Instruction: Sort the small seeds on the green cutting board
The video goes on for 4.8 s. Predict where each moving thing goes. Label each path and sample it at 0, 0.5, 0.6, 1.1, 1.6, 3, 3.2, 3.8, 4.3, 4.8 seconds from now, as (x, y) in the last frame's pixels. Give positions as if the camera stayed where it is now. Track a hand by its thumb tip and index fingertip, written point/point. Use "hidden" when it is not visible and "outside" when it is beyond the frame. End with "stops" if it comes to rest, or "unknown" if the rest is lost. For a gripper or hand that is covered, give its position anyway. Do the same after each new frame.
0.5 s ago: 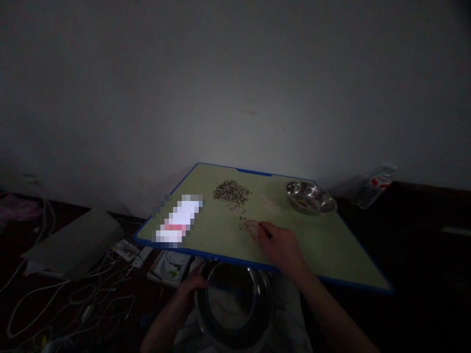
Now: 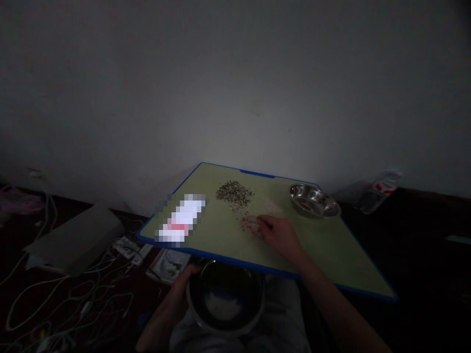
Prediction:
clear pink plastic protractor: (252, 225) (253, 229) (250, 228) (242, 250) (247, 233) (233, 241) (230, 247) (259, 212) (252, 213) (250, 218)
right hand: (260, 222)/(254, 222) (262, 225)/(255, 225) (260, 224)/(253, 224) (250, 244)/(242, 248) (253, 231)/(248, 233) (240, 234)/(235, 242) (240, 239)/(235, 249) (267, 210)/(262, 214) (258, 207)/(257, 215) (255, 211)/(254, 220)

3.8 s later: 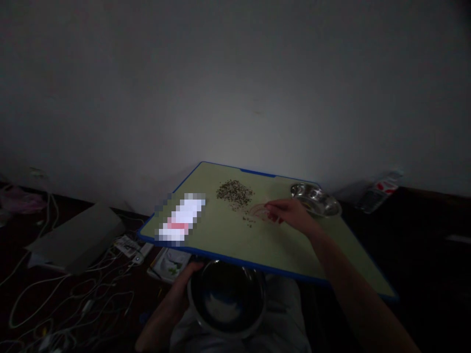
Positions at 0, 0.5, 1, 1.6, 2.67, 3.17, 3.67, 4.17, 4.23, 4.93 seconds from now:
clear pink plastic protractor: (260, 211) (253, 213) (250, 217) (250, 218) (251, 222) (251, 222) (263, 216) (262, 222) stops
large stainless steel bowl: (227, 296) (230, 302) (231, 302) (231, 304) stops
left hand: (203, 265)/(209, 267) (209, 265)/(214, 270) (210, 266)/(214, 271) (210, 267)/(215, 272) stops
right hand: (267, 209)/(263, 213) (259, 206)/(257, 214) (255, 210)/(255, 220) (255, 212)/(253, 219) (255, 216)/(252, 221) (255, 215)/(252, 220) (266, 210)/(263, 216) (267, 214)/(264, 219) (267, 215)/(264, 220) (268, 214)/(268, 222)

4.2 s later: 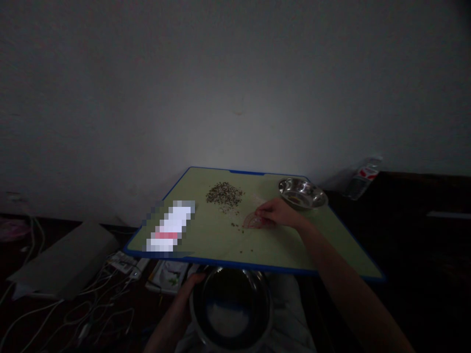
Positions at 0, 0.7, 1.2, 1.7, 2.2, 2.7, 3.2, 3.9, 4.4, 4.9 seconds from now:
clear pink plastic protractor: (254, 221) (254, 219) (257, 217) (256, 218) (254, 222) (253, 226) (253, 230) (253, 242) (249, 253) (251, 246)
right hand: (257, 214)/(256, 219) (258, 213)/(259, 220) (261, 211)/(264, 219) (259, 212)/(259, 219) (255, 215)/(255, 219) (254, 218)/(253, 222) (253, 222)/(251, 227) (252, 235)/(253, 239) (250, 246)/(248, 248) (251, 240)/(250, 243)

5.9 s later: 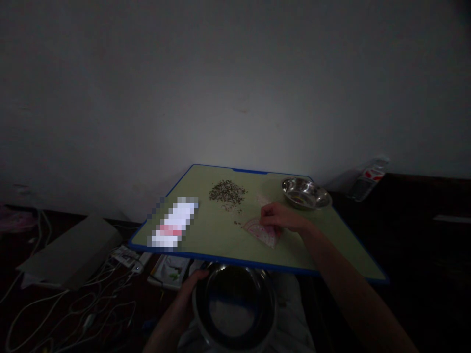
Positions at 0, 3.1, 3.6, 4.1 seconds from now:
clear pink plastic protractor: (260, 231) (252, 221) (251, 220) (253, 215)
right hand: (261, 223)/(264, 226) (253, 216)/(258, 220) (252, 213)/(257, 217) (253, 207)/(257, 213)

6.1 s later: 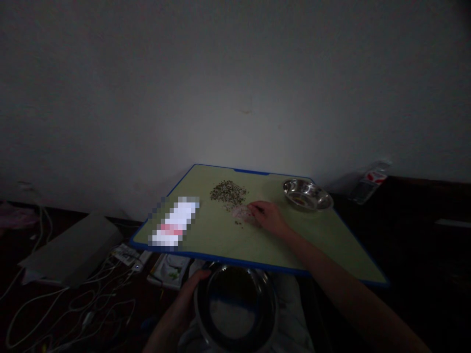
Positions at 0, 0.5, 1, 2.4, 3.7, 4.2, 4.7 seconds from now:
clear pink plastic protractor: (243, 213) (239, 217) (235, 216) (235, 218) (234, 225) (235, 228) (237, 229)
small cluster of dark seeds: (238, 224) (238, 224) (238, 224) (238, 227) (236, 232) (237, 235) (238, 237)
right hand: (250, 207)/(247, 211) (246, 208)/(243, 213) (241, 208)/(239, 213) (240, 210)/(239, 215) (238, 215)/(236, 221) (237, 217)/(239, 226) (238, 218)/(241, 227)

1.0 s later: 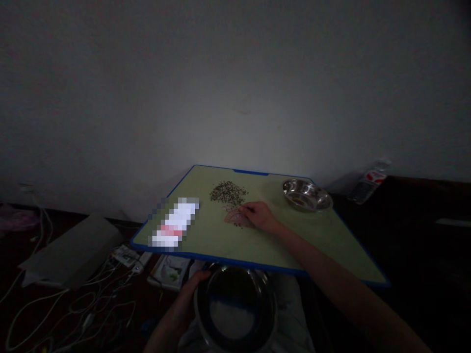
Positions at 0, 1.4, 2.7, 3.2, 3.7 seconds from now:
clear pink plastic protractor: (235, 217) (235, 219) (234, 226) (235, 228) (237, 230)
small cluster of dark seeds: (238, 225) (238, 227) (236, 232) (237, 235) (238, 238)
right hand: (241, 209)/(239, 214) (240, 210)/(239, 215) (238, 215)/(237, 221) (237, 218)/(239, 227) (238, 219)/(241, 228)

